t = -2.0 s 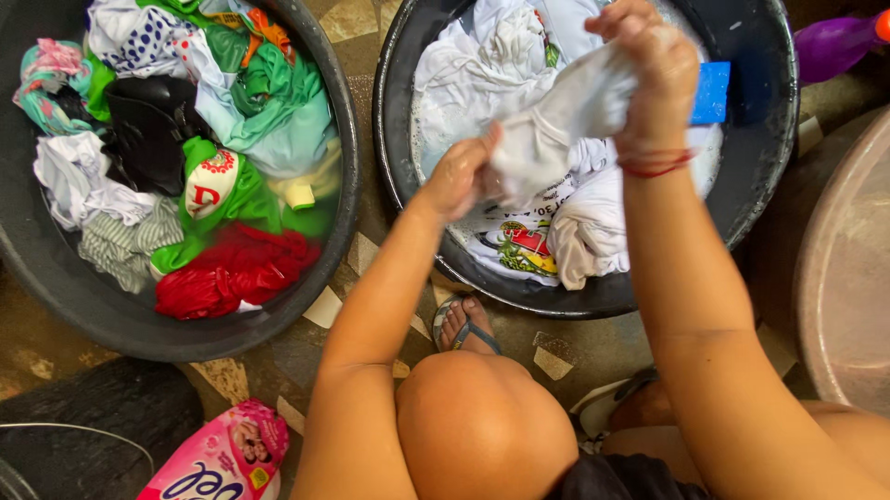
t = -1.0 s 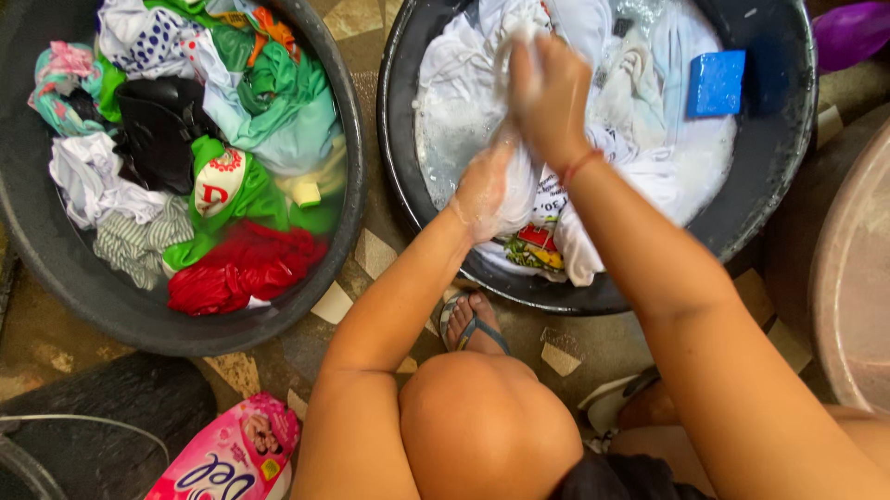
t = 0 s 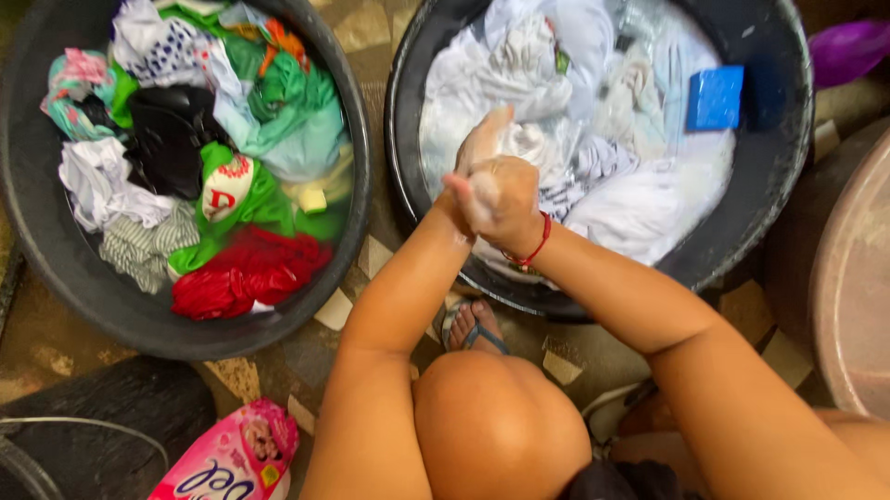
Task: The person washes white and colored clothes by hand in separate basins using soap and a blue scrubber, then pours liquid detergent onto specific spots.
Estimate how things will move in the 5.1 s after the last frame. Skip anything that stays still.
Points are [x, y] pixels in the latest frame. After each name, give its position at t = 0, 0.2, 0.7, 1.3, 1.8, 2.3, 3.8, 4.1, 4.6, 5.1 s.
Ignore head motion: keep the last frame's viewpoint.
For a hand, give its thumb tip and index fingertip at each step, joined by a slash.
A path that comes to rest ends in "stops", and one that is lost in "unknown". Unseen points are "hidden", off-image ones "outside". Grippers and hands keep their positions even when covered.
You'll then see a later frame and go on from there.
small plain white garment: [512, 150] [519, 147] [515, 135] [510, 133] [482, 125] [498, 139] [486, 136] [500, 118] [500, 103] [520, 151]
left hand: [501, 105]/[528, 120] [505, 111]/[524, 127] [498, 91]/[525, 104] [473, 78]/[519, 91] [506, 128]/[524, 128] [471, 101]/[508, 105] [479, 74]/[485, 119] [466, 71]/[498, 106] [482, 95]/[517, 102] [476, 105]/[512, 101]
right hand: [481, 137]/[498, 144] [520, 102]/[518, 99] [485, 160]/[481, 158] [512, 120]/[518, 113] [536, 88]/[539, 85] [474, 131]/[489, 136] [494, 145]/[504, 145] [511, 103]/[519, 100] [514, 106]/[535, 70] [476, 149]/[481, 149]

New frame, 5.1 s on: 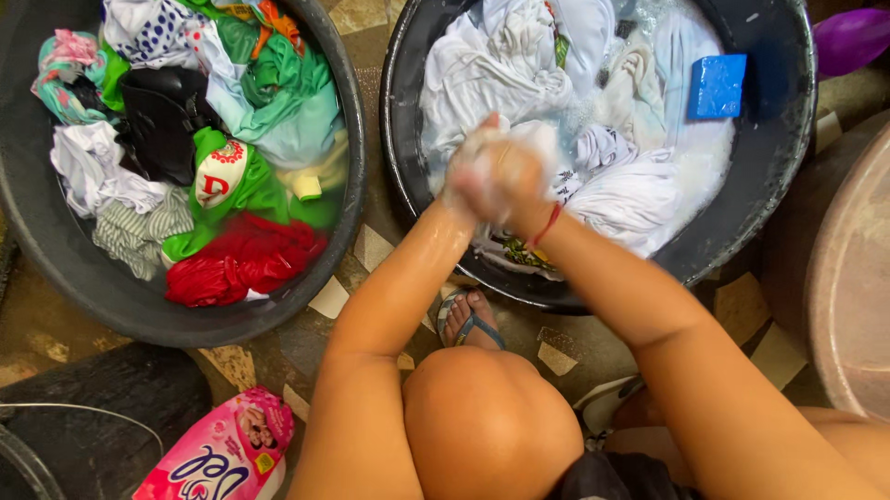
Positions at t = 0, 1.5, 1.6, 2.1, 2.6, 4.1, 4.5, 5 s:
small plain white garment: [517, 150] [500, 155] [514, 130] [477, 109] [496, 129] [511, 58] [522, 50] [522, 50]
left hand: [472, 104]/[509, 100] [488, 125]/[514, 128] [497, 131]/[522, 134] [422, 107]/[460, 100] [467, 113]/[477, 112] unknown
right hand: [473, 148]/[478, 148] [448, 188]/[470, 184] [497, 109]/[496, 109] [616, 68]/[616, 70] [517, 150]/[530, 104] [552, 70]/[561, 27] [523, 156]/[525, 113] [585, 151]/[604, 142]

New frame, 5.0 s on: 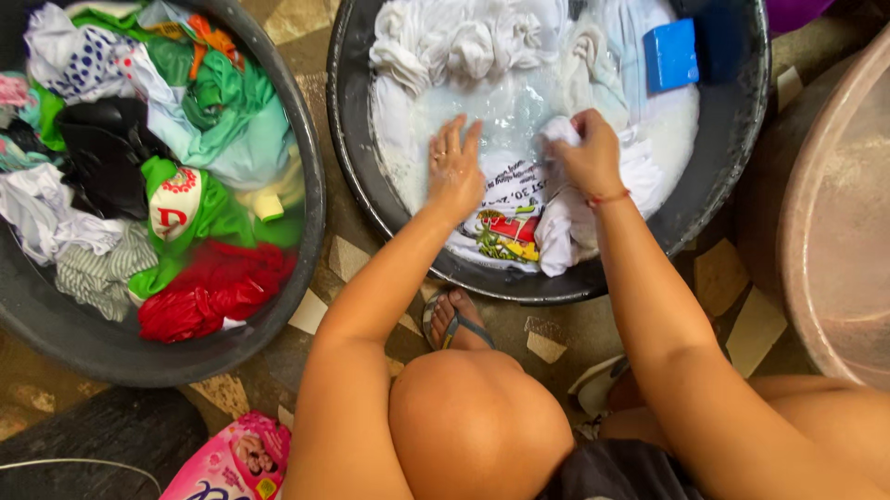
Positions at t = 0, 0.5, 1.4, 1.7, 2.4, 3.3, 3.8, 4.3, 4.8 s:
white garment with black palm print: [562, 135] [532, 125] [575, 132] [546, 65] [498, 109] [451, 124] [478, 116] [439, 155] [341, 131]
blue soap bar: [672, 56] [672, 56] [672, 56] [672, 56] [675, 36] [547, 120] [483, 228] [450, 237] hidden
left hand: [481, 169]/[476, 118] [511, 106]/[494, 76] [538, 153]/[543, 127] [425, 71]/[427, 33] [483, 184]/[490, 157] [407, 133]/[419, 116] [467, 148]/[491, 139] [436, 99]/[464, 100] [360, 54]/[382, 45]
right hand: [553, 135]/[570, 123] [566, 108]/[577, 83] [597, 35]/[591, 60] [644, 95]/[641, 87] [675, 56]/[688, 8] [537, 98]/[554, 85] [474, 165]/[477, 136] [430, 234]/[434, 209] [435, 206]/[439, 200]

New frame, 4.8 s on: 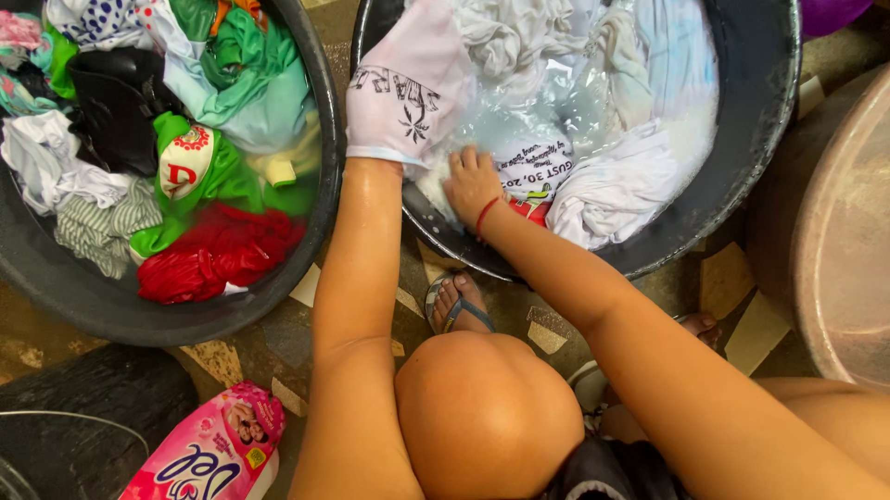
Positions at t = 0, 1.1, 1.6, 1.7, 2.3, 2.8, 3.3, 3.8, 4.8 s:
white garment with black palm print: [410, 90] [499, 145] [489, 148] [488, 112] [500, 162] [489, 128] [503, 161] [515, 165] [521, 130]
blue soap bar: hidden [558, 88] [508, 145] [491, 153] [566, 98] [504, 139] [557, 102] [734, 79] [707, 81]
left hand: [416, 27]/[439, 20] [513, 104]/[529, 96] [501, 109]/[529, 100] [499, 103]/[527, 94] [531, 112]/[549, 108] [515, 102]/[537, 104] [512, 132]/[545, 131] [479, 153]/[486, 159] [500, 121]/[523, 123]
right hand: [456, 195]/[460, 190] [546, 83]/[549, 69] [501, 138]/[522, 101] [482, 168]/[498, 129] [537, 104]/[555, 74] [507, 144]/[520, 103] [533, 113]/[546, 83] [696, 73]/[735, 61] [516, 109]/[517, 118]

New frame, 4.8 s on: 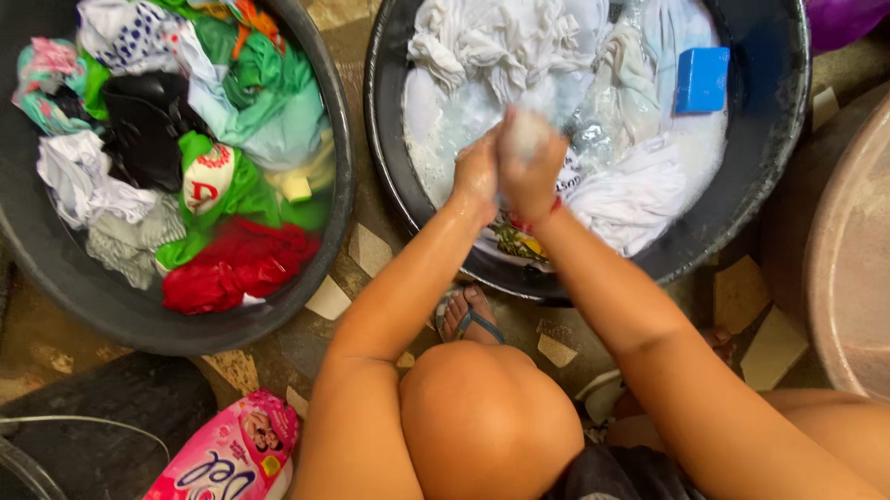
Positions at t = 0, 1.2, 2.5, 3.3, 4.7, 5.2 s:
white garment with black palm print: [517, 136] [498, 149] [491, 102] [501, 153] [497, 146] [490, 133]
left hand: [496, 128]/[520, 129] [498, 123]/[512, 129] [517, 135]/[525, 135] [465, 143]/[492, 114] [490, 119]/[515, 135] [480, 128]/[503, 131]
right hand: [511, 116]/[513, 124] [489, 118]/[490, 132] [499, 75]/[510, 66] [505, 104]/[499, 125] [472, 133]/[481, 153] [495, 143]/[503, 132]

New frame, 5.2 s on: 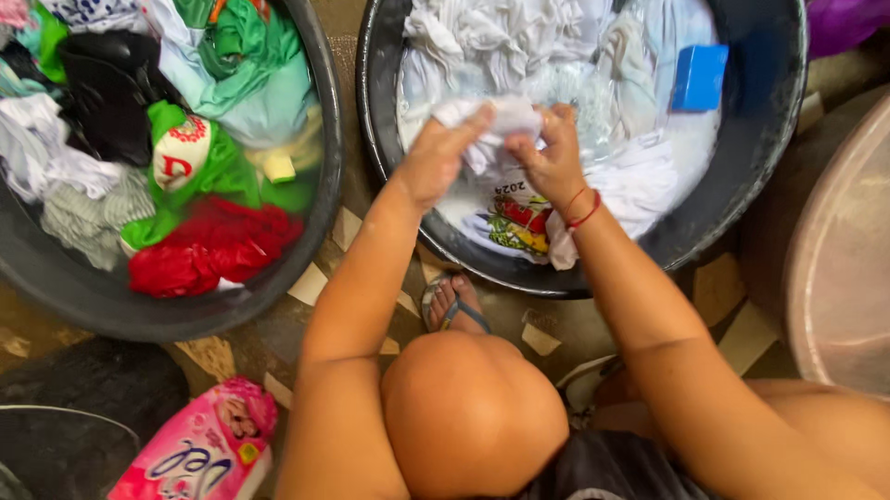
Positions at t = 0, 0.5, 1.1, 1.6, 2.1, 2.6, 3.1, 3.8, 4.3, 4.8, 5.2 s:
white garment with black palm print: [494, 128] [507, 146] [508, 150] [497, 138] [495, 108] [473, 165] [498, 171] [467, 117] [505, 150] [467, 49] [466, 40]
left hand: [484, 122]/[506, 126] [486, 142]/[507, 139] [489, 176]/[469, 174] [473, 163]/[472, 141] [479, 126]/[468, 130] [477, 115]/[503, 127] [505, 125]/[519, 132] [432, 85]/[465, 95] [524, 122]/[541, 131] [462, 71]/[446, 59] [505, 187]/[474, 151]
right hand: [499, 138]/[507, 128] [496, 114]/[499, 125] [582, 56]/[575, 80] [516, 134]/[525, 138] [573, 64]/[581, 57] [448, 180]/[464, 160] [517, 110]/[515, 124] [481, 160]/[484, 125] [457, 171]/[467, 186] [581, 34]/[593, 32] [554, 144]/[565, 128]

